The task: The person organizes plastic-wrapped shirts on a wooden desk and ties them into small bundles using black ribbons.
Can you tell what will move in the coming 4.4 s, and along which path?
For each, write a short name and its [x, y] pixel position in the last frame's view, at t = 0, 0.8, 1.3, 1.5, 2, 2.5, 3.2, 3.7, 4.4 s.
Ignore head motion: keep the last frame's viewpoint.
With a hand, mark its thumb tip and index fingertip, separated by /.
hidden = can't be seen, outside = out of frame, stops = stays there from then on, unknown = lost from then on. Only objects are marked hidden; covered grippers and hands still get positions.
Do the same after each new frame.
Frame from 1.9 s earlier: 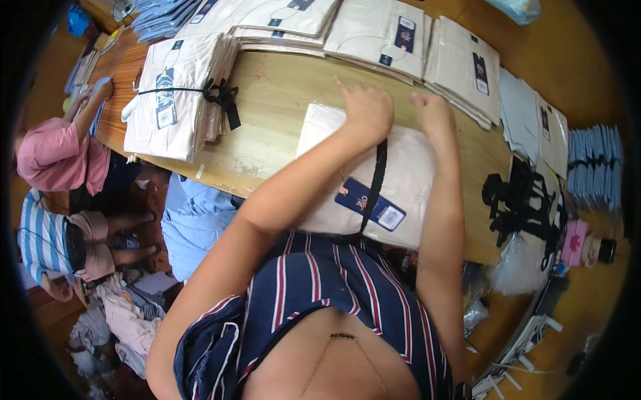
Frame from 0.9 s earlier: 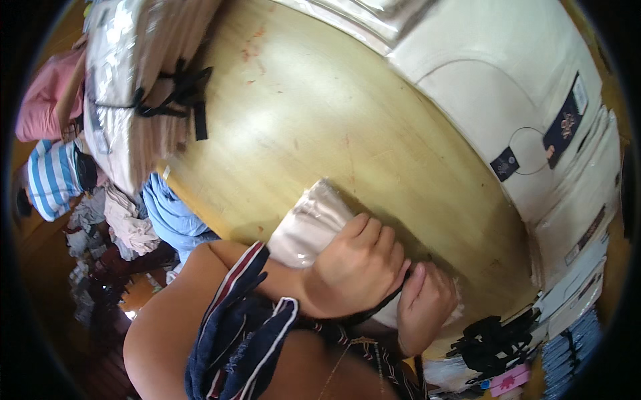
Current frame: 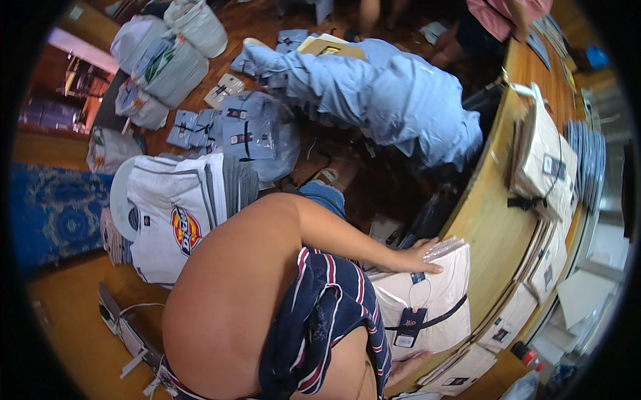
tied bundle of wrapped cream shirts: [421, 305] [184, 88] [215, 50] [233, 44] [248, 54] hidden hidden hidden hidden
stack of wrapped cream shirts: [546, 162] [546, 162] [546, 162] [546, 162] [546, 162] [546, 162] [541, 165] [528, 161] [457, 258]
black ribbon: [531, 202] [531, 202] [531, 202] [531, 202] [531, 202] [531, 202] [531, 202] [538, 170] [466, 267]
left hand: [440, 271]/[435, 239] [145, 116]/[156, 109] [190, 61]/[193, 59] [205, 55]/[211, 61] [242, 121]/[232, 117] [332, 161]/[330, 157] [558, 135]/[559, 130] [548, 137]/[543, 125] [485, 239]/[496, 223]
right hand: [433, 352]/[430, 348] [303, 105]/[318, 74] [343, 153]/[358, 121] [358, 185]/[372, 159] [344, 254]/[351, 246] [375, 253]/[390, 240] [465, 276]/[465, 270] [530, 195]/[521, 198] [419, 311]/[417, 311]

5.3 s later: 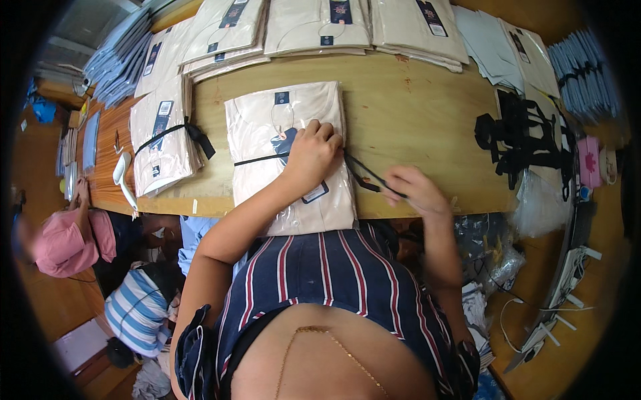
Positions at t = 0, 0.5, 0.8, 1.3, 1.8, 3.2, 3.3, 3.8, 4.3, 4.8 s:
stack of wrapped cream shirts: [290, 160] [291, 161] [292, 162] [289, 168] [292, 159] [284, 162] [258, 173] [256, 176] [292, 160] [283, 163]
black ribbon: [351, 160] [215, 162] [355, 120] stops
handful of wrapped cream shirts: hidden [291, 159] [293, 160] [326, 157] [457, 129] [412, 128] [349, 137] [459, 272] [483, 272] [321, 142]
left hand: [337, 152]/[336, 145] [157, 126]/[158, 124] [236, 176]/[230, 168] [267, 173]/[260, 160] [245, 168]/[238, 166] [255, 152]/[250, 145] [255, 154]/[252, 145] [344, 305]/[385, 278] [255, 166]/[242, 163] [259, 157]/[243, 137]
right hand: [388, 179]/[390, 191] [407, 151]/[405, 143] [353, 162]/[345, 146] [383, 162]/[392, 137] [519, 191]/[535, 163] [487, 173]/[482, 151] [407, 155]/[411, 135] [458, 224]/[454, 224] [508, 256]/[506, 253] [373, 141]/[375, 125]

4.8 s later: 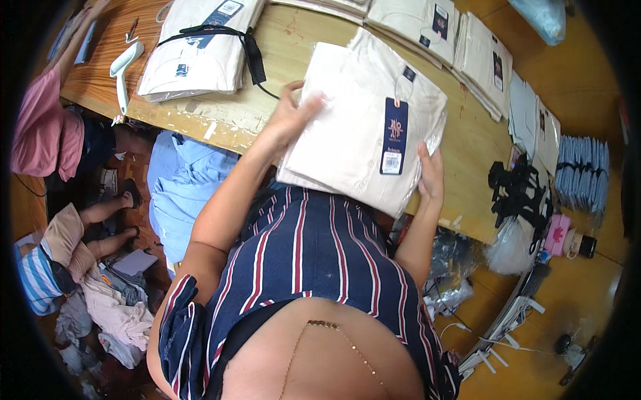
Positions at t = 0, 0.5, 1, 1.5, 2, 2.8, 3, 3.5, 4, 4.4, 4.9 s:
stack of wrapped cream shirts: [340, 125] [350, 118] [350, 118] [350, 118] [336, 132] [338, 130] [338, 130] [338, 130] [339, 132] [348, 131] [354, 129]
black ribbon: [268, 92] [268, 92] [268, 92] [268, 92] [268, 92] [425, 144] [425, 146] [468, 147] [468, 147] [468, 147] [450, 149]
handful of wrapped cream shirts: [371, 122] [462, 254] [457, 267] [448, 195] [329, 125] [338, 127] [338, 127] [338, 127] hidden hidden hidden
single wrapped cream shirt: outside outside outside outside outside outside outside [405, 1] [354, 130] stops
left hand: [330, 108]/[309, 80] [418, 279]/[472, 293] [414, 253]/[467, 260] [382, 198]/[409, 180] [293, 111]/[281, 89] outside outside unknown
right hand: [421, 143]/[422, 130] [474, 233]/[478, 205] [472, 240]/[482, 206] [469, 218]/[484, 196] [380, 123]/[395, 112] [443, 158]/[446, 145] [445, 160]/[449, 149] [483, 104]/[476, 67] [375, 60]/[365, 45] [422, 135]/[411, 120] [426, 146]/[425, 143]

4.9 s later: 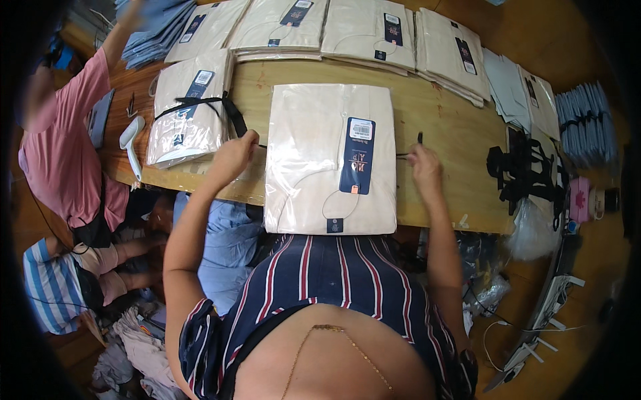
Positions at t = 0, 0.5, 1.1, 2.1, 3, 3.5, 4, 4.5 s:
stack of wrapped cream shirts: [330, 160] [330, 160] [330, 160] [330, 160] [330, 160] [330, 160] [353, 154] [357, 146]
black ribbon: [403, 155] [438, 169] [431, 131] [443, 187] [429, 155] [433, 142] [516, 110] [420, 88]
left hand: [252, 150]/[252, 147] [183, 153]/[197, 164] [363, 125]/[395, 134] [383, 161]/[388, 159] [361, 152]/[357, 148] [347, 130]/[333, 129] [224, 80]/[231, 97] [279, 29]/[273, 28]
right hand: [412, 156]/[411, 153] [434, 160]/[432, 164] [379, 157]/[372, 153] [393, 196]/[390, 196] [403, 156]/[397, 154] [427, 139]/[421, 154] [426, 96]/[416, 124] [344, 119]/[365, 124]

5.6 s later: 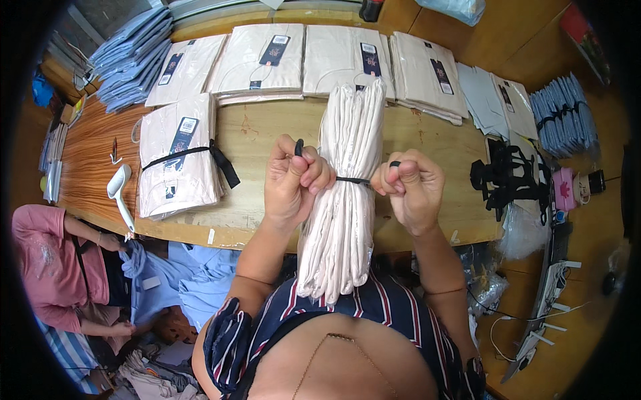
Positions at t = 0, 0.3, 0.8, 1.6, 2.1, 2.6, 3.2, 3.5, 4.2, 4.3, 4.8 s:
stack of wrapped cream shirts: [343, 190] [342, 191] [332, 187] [343, 187] [344, 188] [386, 201] [434, 158] [425, 172] [421, 149] [418, 156] [381, 181]
black ribbon: [351, 180] [353, 175] [345, 145] [367, 192] [362, 173] [409, 188] [421, 224] [416, 232] [428, 145] [434, 145] [404, 190]
single wrapped cream shirt: hidden hidden hidden hidden hidden [385, 200] hidden hidden [420, 147] [417, 155] [379, 180]
left hand: [296, 155]/[303, 160] [337, 147]/[334, 144] [351, 152]/[348, 159] [349, 189]/[356, 184] [353, 182]/[346, 178] [340, 170]/[334, 163] [390, 215]/[365, 108] [383, 227]/[346, 113] [330, 154]/[314, 145] [348, 144]/[342, 149] [351, 158]/[346, 155]
right hand: [410, 161]/[395, 174] [417, 138]/[403, 162] [356, 157]/[350, 133] [379, 162]/[371, 150] [389, 148]/[387, 149] [456, 168]/[436, 165] [474, 230]/[505, 176] [469, 242]/[511, 176] [452, 117]/[456, 105] [457, 135]/[460, 130] [437, 186]/[433, 182]

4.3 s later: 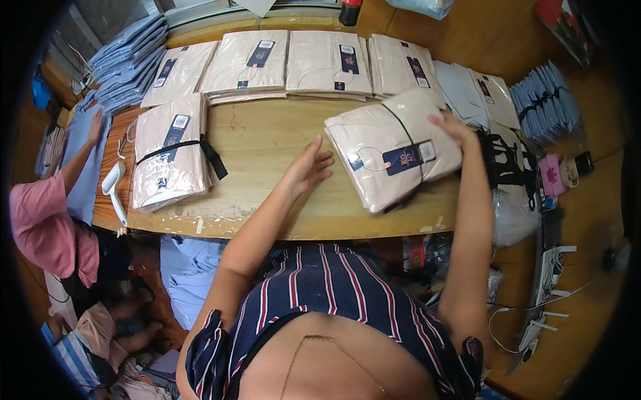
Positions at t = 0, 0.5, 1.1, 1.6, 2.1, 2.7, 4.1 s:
stack of wrapped cream shirts: [394, 148] [358, 174] [330, 192] [336, 199] [328, 184] [338, 207] outside
black ribbon: [407, 135] [379, 176] [347, 182] [349, 175] [349, 166] [353, 177] outside
single wrapped cream shirt: [394, 148] [360, 172] [333, 187] [334, 188] [323, 171] [335, 199] outside
left hand: [322, 136]/[318, 143] [324, 147]/[321, 147] [293, 167]/[266, 144] [327, 134]/[320, 146] [330, 145]/[320, 151] [315, 123]/[289, 115] outside
right hand: [427, 122]/[432, 119] [412, 171]/[409, 169] [394, 167]/[403, 155] [342, 134]/[355, 147] [349, 147]/[358, 157] [345, 138]/[352, 143] outside

